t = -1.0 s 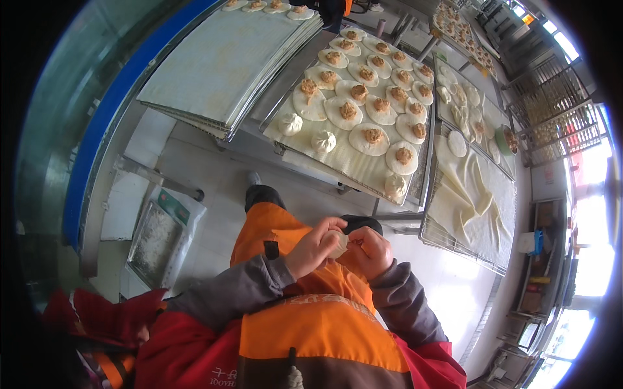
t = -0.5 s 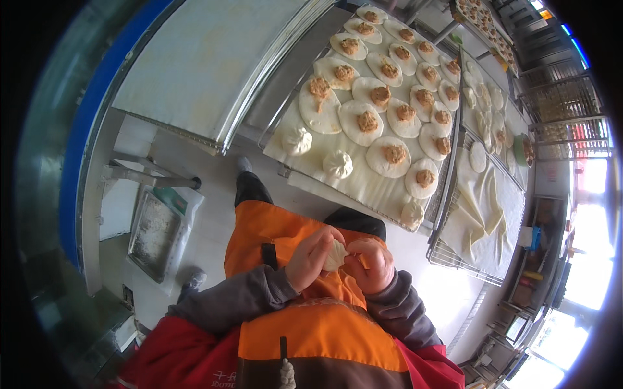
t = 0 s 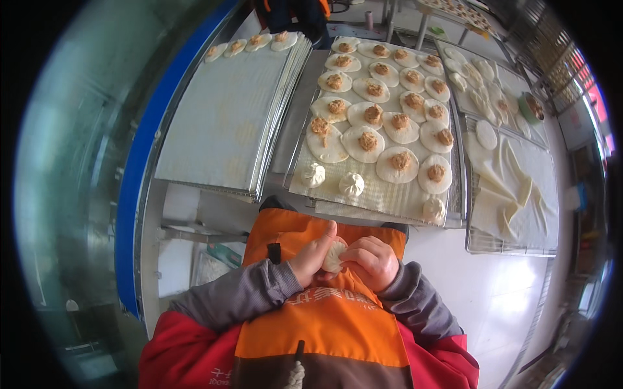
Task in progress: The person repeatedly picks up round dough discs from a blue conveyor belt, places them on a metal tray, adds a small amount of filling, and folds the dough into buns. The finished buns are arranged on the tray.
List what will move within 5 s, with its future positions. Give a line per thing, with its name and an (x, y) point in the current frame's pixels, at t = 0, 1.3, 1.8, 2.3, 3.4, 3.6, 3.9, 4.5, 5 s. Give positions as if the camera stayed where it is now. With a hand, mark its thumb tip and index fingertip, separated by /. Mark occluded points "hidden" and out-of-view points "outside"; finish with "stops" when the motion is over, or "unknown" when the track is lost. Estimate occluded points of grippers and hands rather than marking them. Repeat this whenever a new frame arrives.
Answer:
pleated white bun: (334, 256) (393, 198) stops
dough wrapper with filling: (435, 174) (435, 174) (435, 174) (435, 178) (372, 234) (355, 240) (352, 247) (342, 250) (346, 246)
left hand: (330, 223)/(346, 251) (344, 227)/(353, 234) (404, 159)/(403, 147) (434, 180)/(425, 167) (380, 239)/(381, 221) (364, 244)/(364, 224) (356, 246)/(360, 230) (347, 248)/(355, 236) (344, 243)/(352, 224)
right hand: (346, 263)/(347, 255) (387, 209)/(400, 186) (440, 163)/(439, 152) (441, 172)/(444, 164) (392, 230)/(393, 220) (378, 240)/(380, 230) (370, 243)/(370, 234) (359, 247)/(359, 236) (351, 247)/(346, 236)

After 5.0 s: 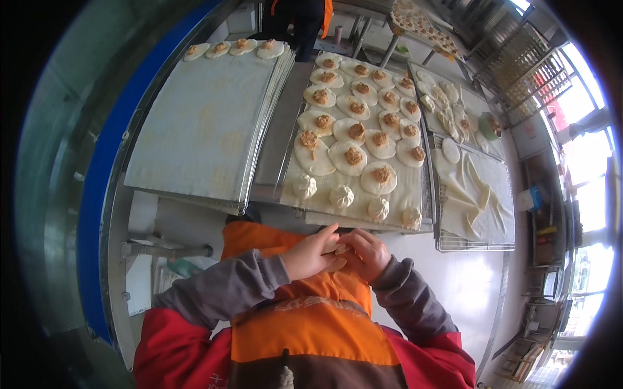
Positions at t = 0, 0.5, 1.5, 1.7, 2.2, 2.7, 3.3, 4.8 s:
dough wrapper with filling: (339, 254) (334, 254) (326, 254) (324, 251) (322, 249) (317, 247) (310, 255) (409, 182)
left hand: (336, 251)/(341, 233) (334, 250)/(342, 234) (322, 233)/(334, 233) (322, 224)/(336, 236) (317, 225)/(334, 236) (310, 226)/(326, 235) (308, 221)/(323, 258) (378, 182)/(375, 168)
right hand: (346, 254)/(343, 243) (340, 257)/(340, 243) (333, 253)/(330, 239) (333, 248)/(331, 239) (334, 244)/(337, 238) (331, 246)/(330, 240) (323, 257)/(323, 248) (414, 189)/(428, 166)

